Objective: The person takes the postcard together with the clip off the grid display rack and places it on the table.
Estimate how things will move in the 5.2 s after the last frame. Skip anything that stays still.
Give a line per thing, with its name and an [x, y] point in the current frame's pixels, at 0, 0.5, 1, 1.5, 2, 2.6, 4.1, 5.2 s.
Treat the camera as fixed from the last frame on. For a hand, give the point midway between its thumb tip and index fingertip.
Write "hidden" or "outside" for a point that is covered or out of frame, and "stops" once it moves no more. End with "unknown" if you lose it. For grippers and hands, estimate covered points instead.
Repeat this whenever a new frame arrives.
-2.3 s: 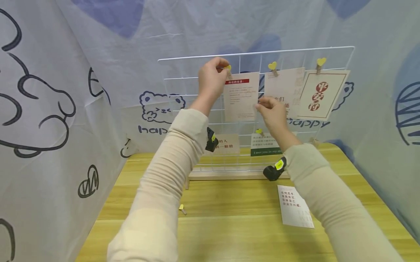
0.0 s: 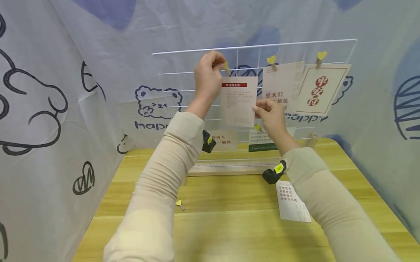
white postcard with red header stripe: [238, 102] [240, 116] [241, 126] [246, 137] [249, 147] [251, 156] [253, 180] [256, 196]
yellow heart wooden clip: [226, 68] [222, 85] [219, 106] [216, 124] [213, 138] [205, 154] [177, 195] [174, 215]
left hand: [220, 67] [217, 84] [214, 104] [210, 120] [207, 134] [201, 151] [175, 188] [171, 209]
right hand: [249, 107] [252, 121] [252, 129] [256, 140] [260, 149] [260, 156] [262, 176] [264, 191]

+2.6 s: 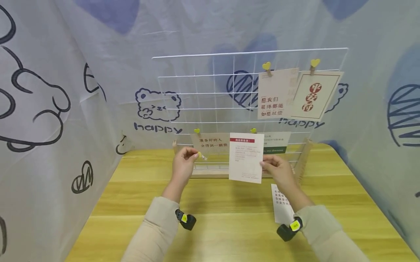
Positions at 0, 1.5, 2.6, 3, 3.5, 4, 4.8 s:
white postcard with red header stripe: [246, 158] [248, 182] [251, 198] [252, 202] [253, 203] [253, 203] [248, 203]
yellow heart wooden clip: [201, 155] [173, 195] [170, 215] stops
left hand: [197, 152] [172, 190] [167, 210] [167, 211] [168, 209] [167, 209] [166, 202]
right hand: [256, 159] [258, 179] [260, 194] [260, 198] stops

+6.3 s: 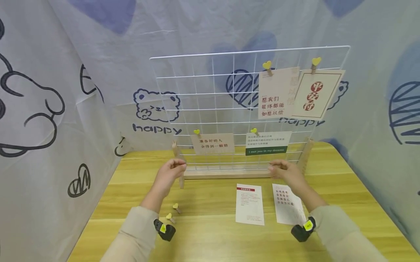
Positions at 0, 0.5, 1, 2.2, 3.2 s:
left hand: [186, 163] [193, 145] [206, 126] [245, 85] [268, 68]
right hand: [265, 163] [265, 151] [271, 139] [286, 109] [291, 103]

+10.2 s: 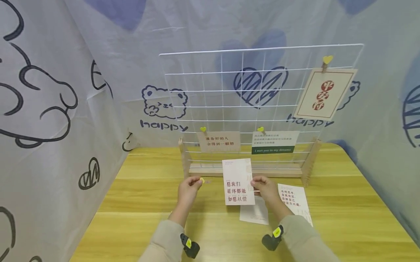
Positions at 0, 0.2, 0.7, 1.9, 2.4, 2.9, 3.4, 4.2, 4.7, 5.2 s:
pale pink postcard with three lines of large red characters: [238, 182] [237, 183] [229, 184] [229, 191] [226, 194] [224, 194] [219, 194] [227, 199] stops
yellow heart wooden clip: [203, 181] [199, 186] [189, 195] [171, 212] [169, 221] stops
left hand: [201, 177] [197, 182] [187, 191] [171, 208] [167, 216] [165, 217] [165, 216] [163, 207] [172, 190] [186, 172]
right hand: [247, 179] [247, 181] [242, 185] [235, 192] [235, 194] [235, 195] [235, 196] [238, 189] [244, 179] [252, 167]

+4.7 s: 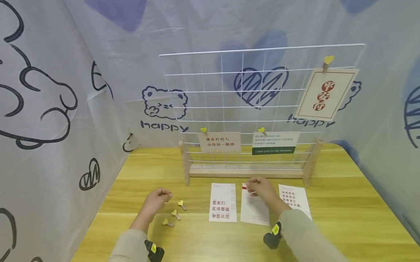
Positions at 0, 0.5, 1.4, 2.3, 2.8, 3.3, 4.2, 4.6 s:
left hand: [173, 190] [187, 172] [221, 136] [258, 109] [284, 93] [311, 77] [322, 66] [325, 63]
right hand: [244, 180] [253, 168] [277, 141] [302, 126] [318, 118] [334, 112] [333, 108] [334, 105]

